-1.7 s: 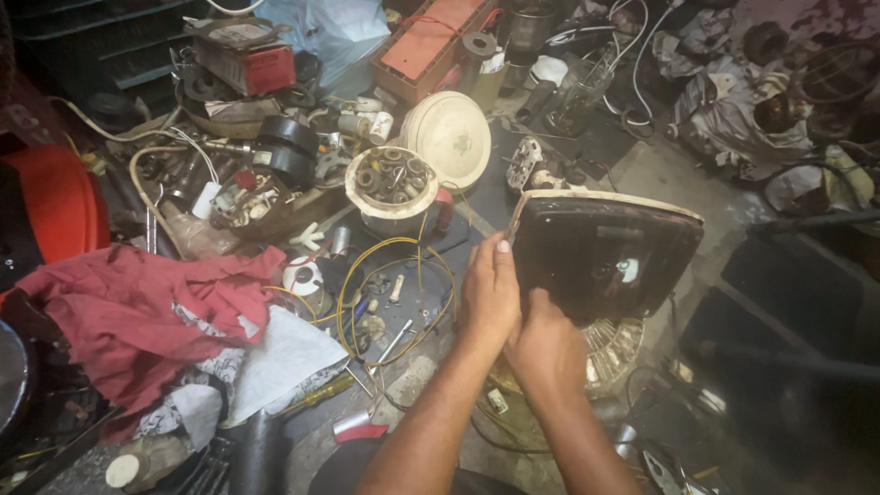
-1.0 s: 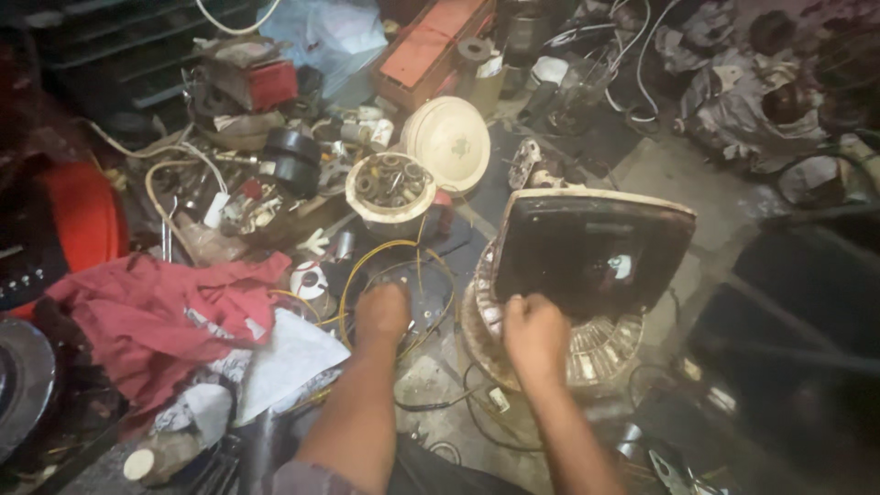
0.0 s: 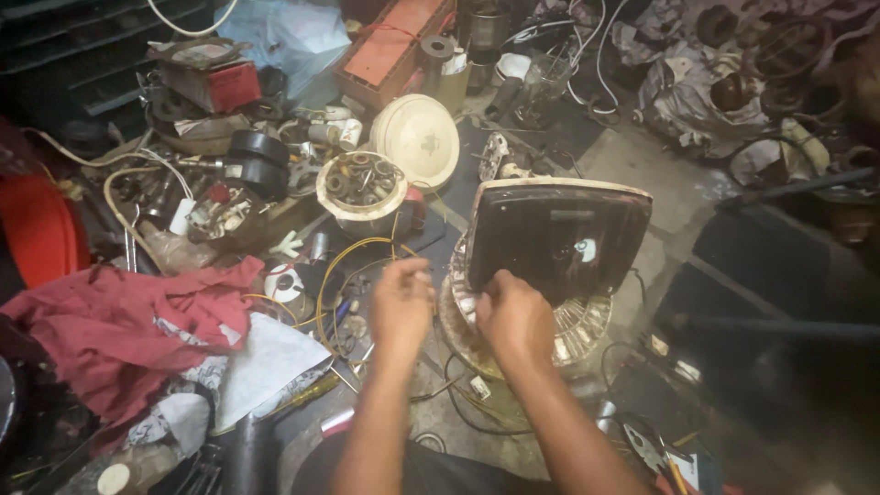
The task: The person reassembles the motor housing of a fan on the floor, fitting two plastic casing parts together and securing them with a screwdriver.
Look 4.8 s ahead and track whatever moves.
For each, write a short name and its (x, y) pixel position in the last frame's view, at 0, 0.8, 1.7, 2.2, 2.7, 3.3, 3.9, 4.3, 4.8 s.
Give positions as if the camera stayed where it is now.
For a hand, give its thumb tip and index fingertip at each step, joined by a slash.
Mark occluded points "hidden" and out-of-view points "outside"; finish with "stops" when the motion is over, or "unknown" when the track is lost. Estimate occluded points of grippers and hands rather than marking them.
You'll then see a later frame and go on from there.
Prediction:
left hand: (424, 276)/(425, 263) (437, 278)/(447, 264) (465, 269)/(459, 258) (482, 273)/(462, 256) stops
right hand: (484, 291)/(492, 291) (485, 306)/(503, 305) (488, 290)/(497, 302) (487, 301)/(491, 293) (492, 302)/(497, 299) (491, 302)/(496, 297) (491, 299)/(495, 298) (489, 299)/(495, 302) (490, 295)/(498, 306)

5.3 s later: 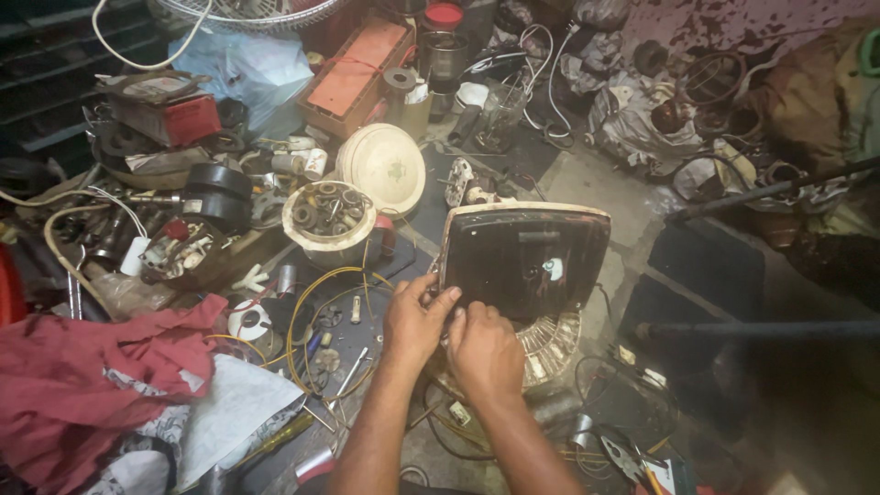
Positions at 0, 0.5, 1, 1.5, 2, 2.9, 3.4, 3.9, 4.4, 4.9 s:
cream table fan with black base plate: (524, 265) (521, 265) (522, 265) (521, 263) (520, 261) (547, 262) stops
small metal screw: hidden hidden hidden hidden (464, 310) (474, 234) hidden hidden hidden hidden
right hand: (458, 313)/(470, 324) (458, 310)/(468, 324) (459, 319)/(466, 317) (456, 328)/(466, 322) (466, 316)/(471, 313) (480, 237)/(483, 230) (475, 233)/(479, 228) (471, 233)/(478, 234) stops

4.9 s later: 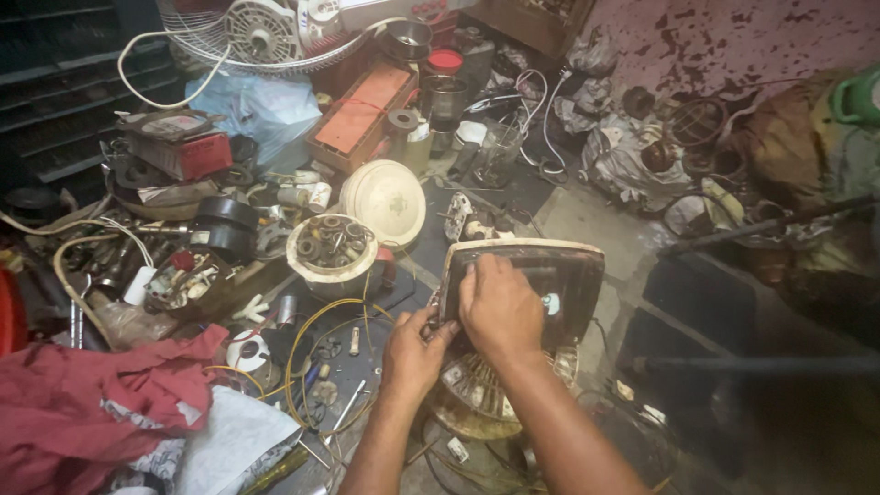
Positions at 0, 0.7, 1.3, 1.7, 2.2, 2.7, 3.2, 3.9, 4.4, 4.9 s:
cream table fan with black base plate: (547, 294) (521, 302) (521, 302) (519, 299) (519, 298) (519, 297) (522, 299) stops
small metal screw: hidden hidden hidden (492, 355) (463, 350) (459, 346) (460, 348) hidden hidden hidden
left hand: (455, 327)/(435, 310) (427, 350)/(434, 325) (469, 387)/(479, 331) (462, 346)/(434, 296) (450, 336)/(438, 300) stops
right hand: (469, 269)/(483, 275) (495, 340)/(484, 353) (485, 378)/(480, 384) (502, 365)/(498, 356) (468, 359)/(468, 352) (462, 352)/(464, 350) (461, 353)/(467, 353) stops

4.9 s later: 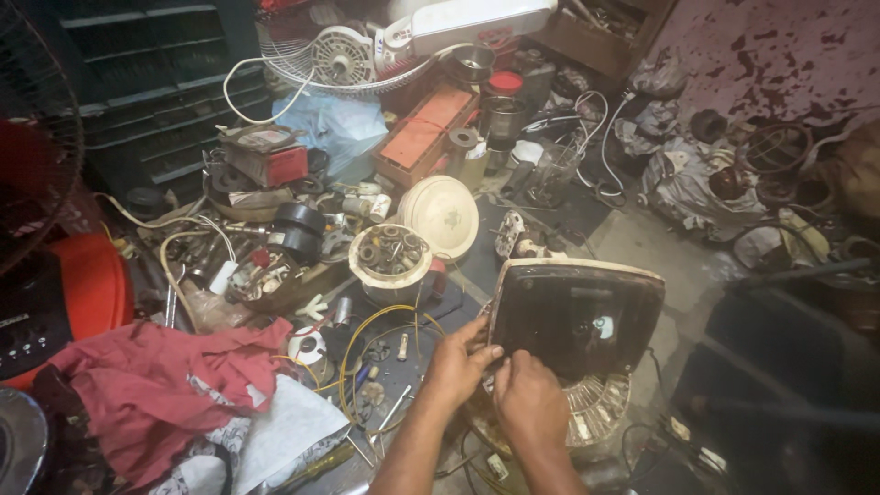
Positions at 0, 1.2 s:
right hand: (505, 363)/(515, 371) (517, 379)/(513, 368)

